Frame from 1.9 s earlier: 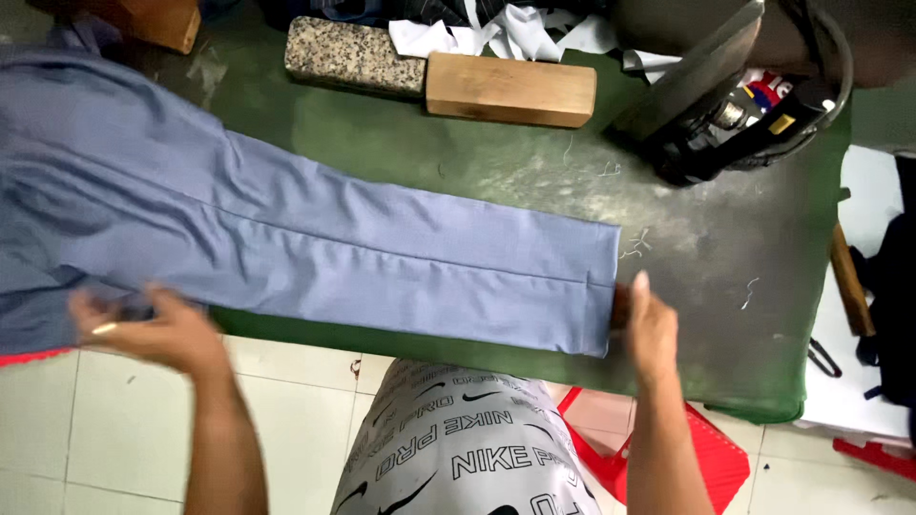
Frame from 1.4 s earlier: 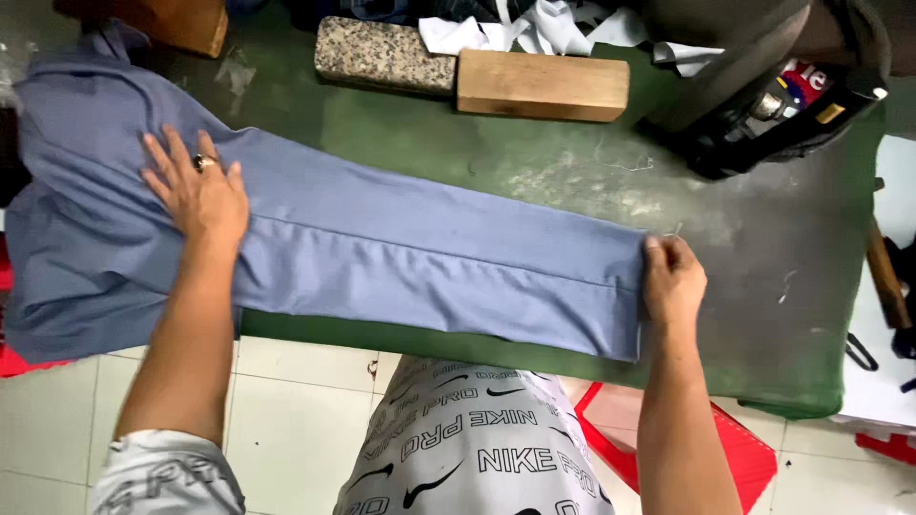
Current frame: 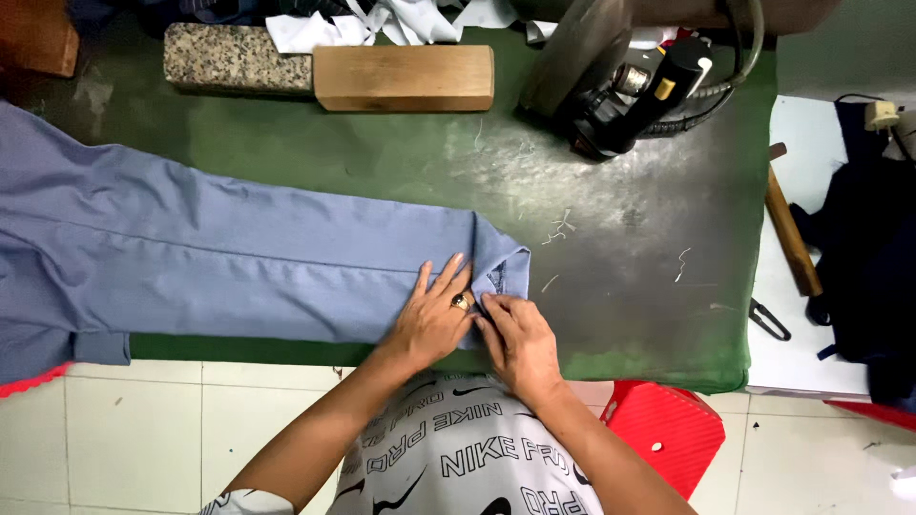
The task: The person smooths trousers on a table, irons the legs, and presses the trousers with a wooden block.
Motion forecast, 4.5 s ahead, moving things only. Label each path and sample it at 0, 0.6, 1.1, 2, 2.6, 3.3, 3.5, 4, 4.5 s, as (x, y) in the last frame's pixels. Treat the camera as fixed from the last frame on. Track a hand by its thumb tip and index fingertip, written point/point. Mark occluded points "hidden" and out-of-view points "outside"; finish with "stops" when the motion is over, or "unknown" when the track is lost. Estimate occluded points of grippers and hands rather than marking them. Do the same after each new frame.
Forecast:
blue trousers: (172, 246) (184, 250) (152, 244) (152, 244) (152, 244) (152, 244) (152, 244) (166, 247) (232, 238)
black steam iron: (615, 83) (615, 83) (615, 83) (615, 83) (501, 294) (366, 288) (334, 290) (292, 284) (330, 286)
left hand: (476, 316)/(477, 289) (496, 320)/(503, 278) (360, 302)/(336, 254) (449, 319)/(449, 279) (430, 305)/(418, 254) (265, 282)/(235, 245) (212, 289)/(172, 260) (194, 320)/(201, 326) (275, 334)/(267, 333)
right hand: (478, 321)/(479, 299) (509, 284)/(525, 304) (442, 317)/(437, 272) (600, 157)/(667, 121) (468, 270)/(518, 258) (316, 315)/(364, 292) (277, 311)/(328, 289) (223, 300)/(279, 271) (271, 316)/(310, 279)

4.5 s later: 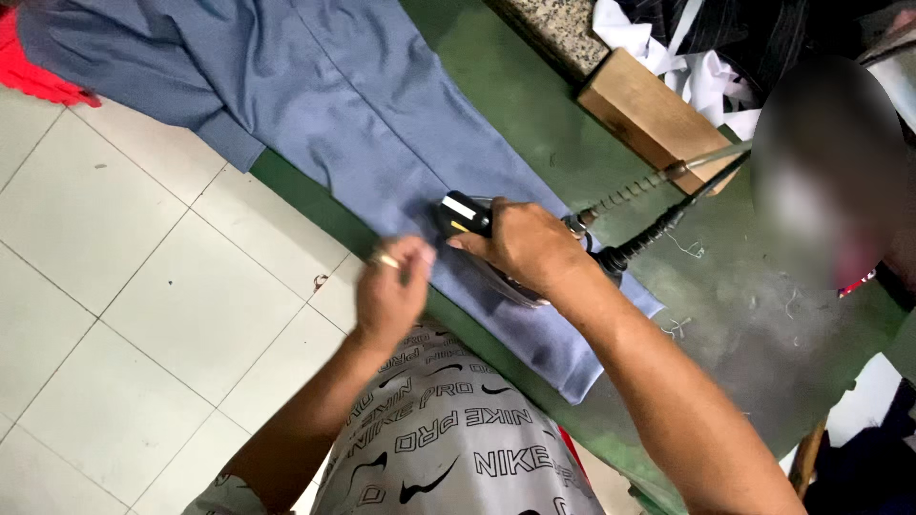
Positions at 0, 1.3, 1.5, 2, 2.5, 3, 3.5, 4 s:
black steam iron: (515, 250) (597, 304) (610, 320) (600, 343) (592, 349) (597, 319) (633, 356) (620, 344)
left hand: (420, 249)/(414, 243) (596, 421)/(589, 380) (591, 433)/(579, 384) (591, 450)/(579, 406) (482, 306)/(476, 287) (511, 276)/(566, 232) (493, 275)/(562, 214) (485, 275)/(548, 215)
right hand: (456, 240)/(495, 230) (546, 298)/(590, 319) (568, 318)/(600, 310) (561, 315)/(595, 328) (571, 313)/(594, 320) (548, 303)/(584, 321) (659, 321)/(664, 359) (575, 326)/(601, 329)

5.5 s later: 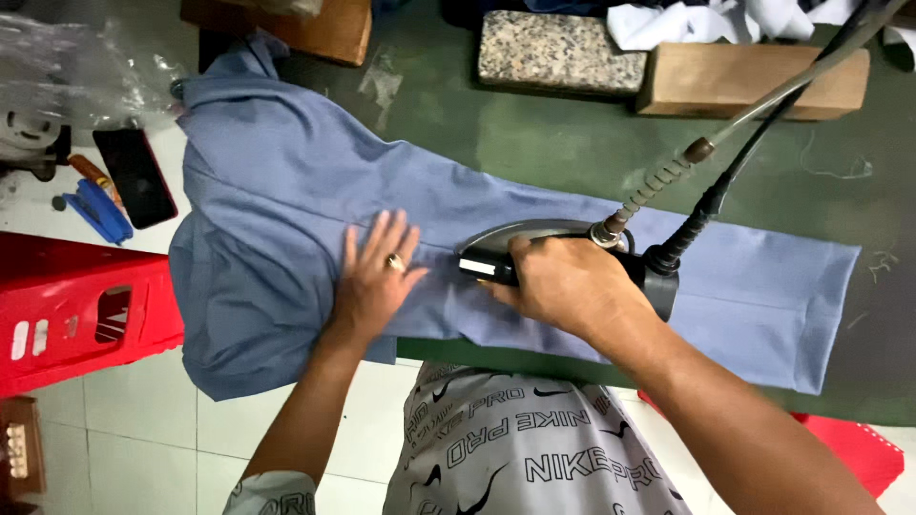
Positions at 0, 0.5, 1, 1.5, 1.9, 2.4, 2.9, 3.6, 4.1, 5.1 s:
black steam iron: (572, 265) (501, 257) (493, 257) (631, 304) (559, 283) (518, 239) (529, 232) (543, 271) (529, 288) (757, 318)
wooden pressing block: (753, 82) (753, 82) (753, 82) (753, 82) (753, 82) (753, 82) (753, 82) (753, 82) (753, 82) (790, 119)
left hand: (432, 274)/(416, 229) (389, 259)/(370, 223) (369, 262)/(358, 220) (473, 278)/(459, 228) (446, 279)/(430, 245) (418, 276)/(413, 250) (483, 329)/(489, 306) (475, 340)/(477, 325) (425, 265)/(427, 249) (746, 172)/(801, 100)
right hand: (493, 293)/(525, 264) (429, 280)/(466, 257) (424, 281)/(463, 258) (561, 344)/(592, 315) (490, 313)/(523, 290) (436, 256)/(481, 236) (448, 224)/(498, 219) (467, 283)/(511, 266) (465, 305)/(497, 284) (699, 305)/(705, 300)

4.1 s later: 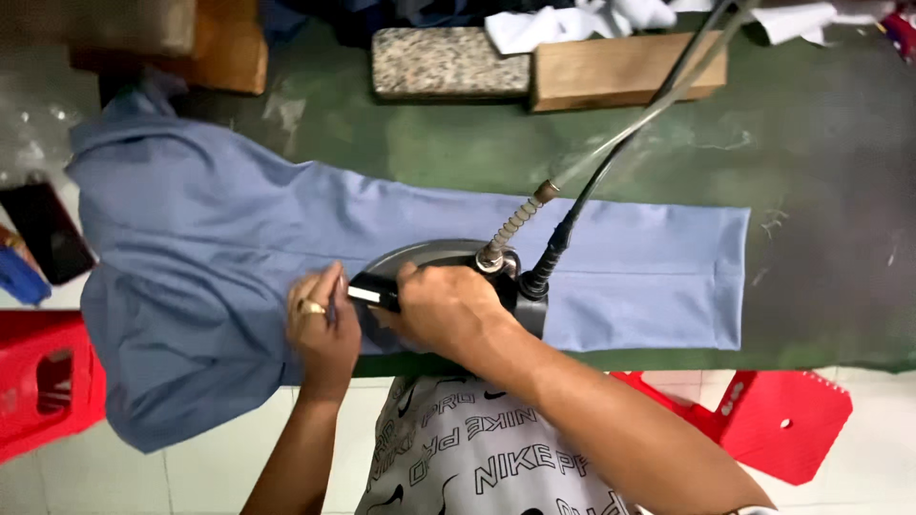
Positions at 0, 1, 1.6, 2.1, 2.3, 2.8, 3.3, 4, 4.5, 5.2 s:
black steam iron: (451, 286) (658, 283) (667, 273) (681, 277) (682, 283) (653, 294) (576, 292) (765, 286) (825, 296) (766, 277)
wooden pressing block: (628, 72) (653, 97) (489, 277) (483, 262) (465, 282) (442, 270) (461, 226) (565, 270) (651, 301) (457, 276)
left hand: (343, 278)/(341, 262) (633, 151)/(663, 80) (488, 308)/(512, 272) (481, 295)/(502, 255) (467, 315)/(493, 288) (445, 304)/(466, 270) (461, 261)/(468, 210) (567, 303)/(581, 245) (655, 334)/(689, 289) (470, 313)/(477, 261)
right hand: (389, 312)/(419, 287) (612, 279)/(616, 274) (631, 249)/(637, 252) (635, 283)/(648, 274) (634, 294)/(649, 281) (610, 314)/(611, 293) (506, 319)/(546, 291) (731, 291)/(729, 303) (786, 287)/(792, 276) (732, 307)/(721, 279)

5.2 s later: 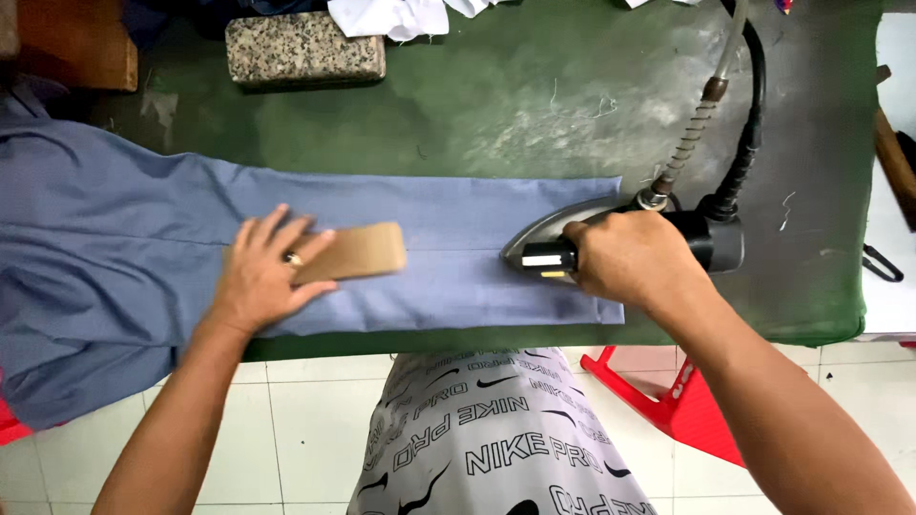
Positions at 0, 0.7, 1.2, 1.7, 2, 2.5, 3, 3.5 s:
black steam iron: (623, 243) (528, 280) (438, 282) (623, 253) (659, 256) (726, 218) (764, 101) (731, 104)
wooden pressing block: (322, 255) (298, 253) (345, 211) (391, 255) (463, 257) (539, 252) (628, 248) (463, 252)
left hand: (338, 291)/(340, 239) (323, 286)/(322, 231) (362, 239)/(347, 181) (403, 284)/(413, 232) (472, 292)/(485, 241) (545, 288)/(556, 233) (628, 276)/(646, 218) (481, 281)/(493, 219)
right hand: (584, 274)/(580, 247) (491, 297)/(493, 293) (406, 287)/(404, 286) (572, 238)/(575, 234) (618, 235)/(624, 222) (681, 196)/(687, 185) (747, 107)/(770, 120) (726, 174)/(761, 163)

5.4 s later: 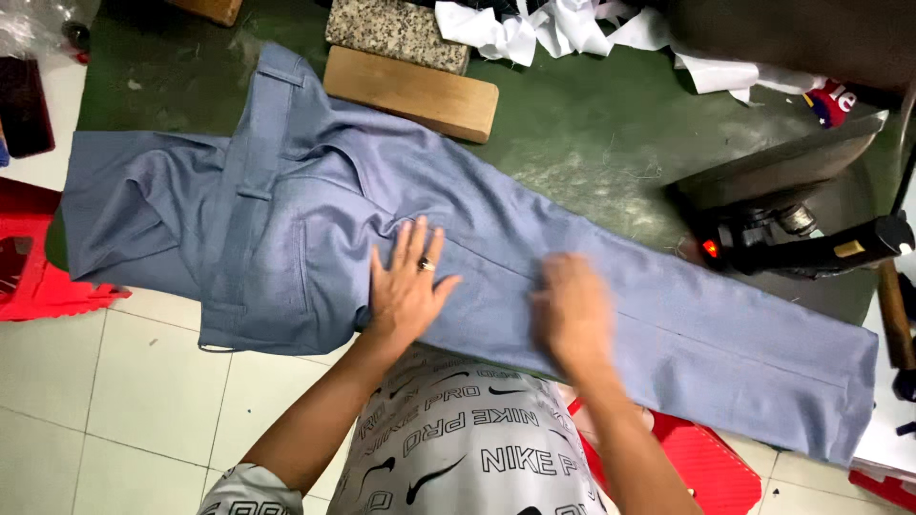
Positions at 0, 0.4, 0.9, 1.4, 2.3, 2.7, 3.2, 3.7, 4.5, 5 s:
black steam iron: (780, 200) (780, 200) (780, 200) (780, 200) (786, 203) (709, 310) (597, 295) (521, 260) (463, 229) (478, 243)
left hand: (467, 282)/(448, 232) (355, 195)/(307, 165) (373, 219)/(374, 202) (468, 275)/(464, 229) (540, 335)/(557, 291) (512, 301)/(521, 266) (472, 286)/(481, 205) (440, 276)/(448, 190) (367, 233)/(369, 196) (431, 320)/(400, 275)
right hand: (562, 284)/(573, 256) (417, 270)/(415, 236) (398, 278)/(391, 237) (524, 205)/(526, 173) (780, 236)/(829, 225) (702, 276)/(729, 282) (526, 300)/(568, 292) (456, 270)/(501, 263) (397, 220)/(448, 224) (433, 225)/(484, 229)

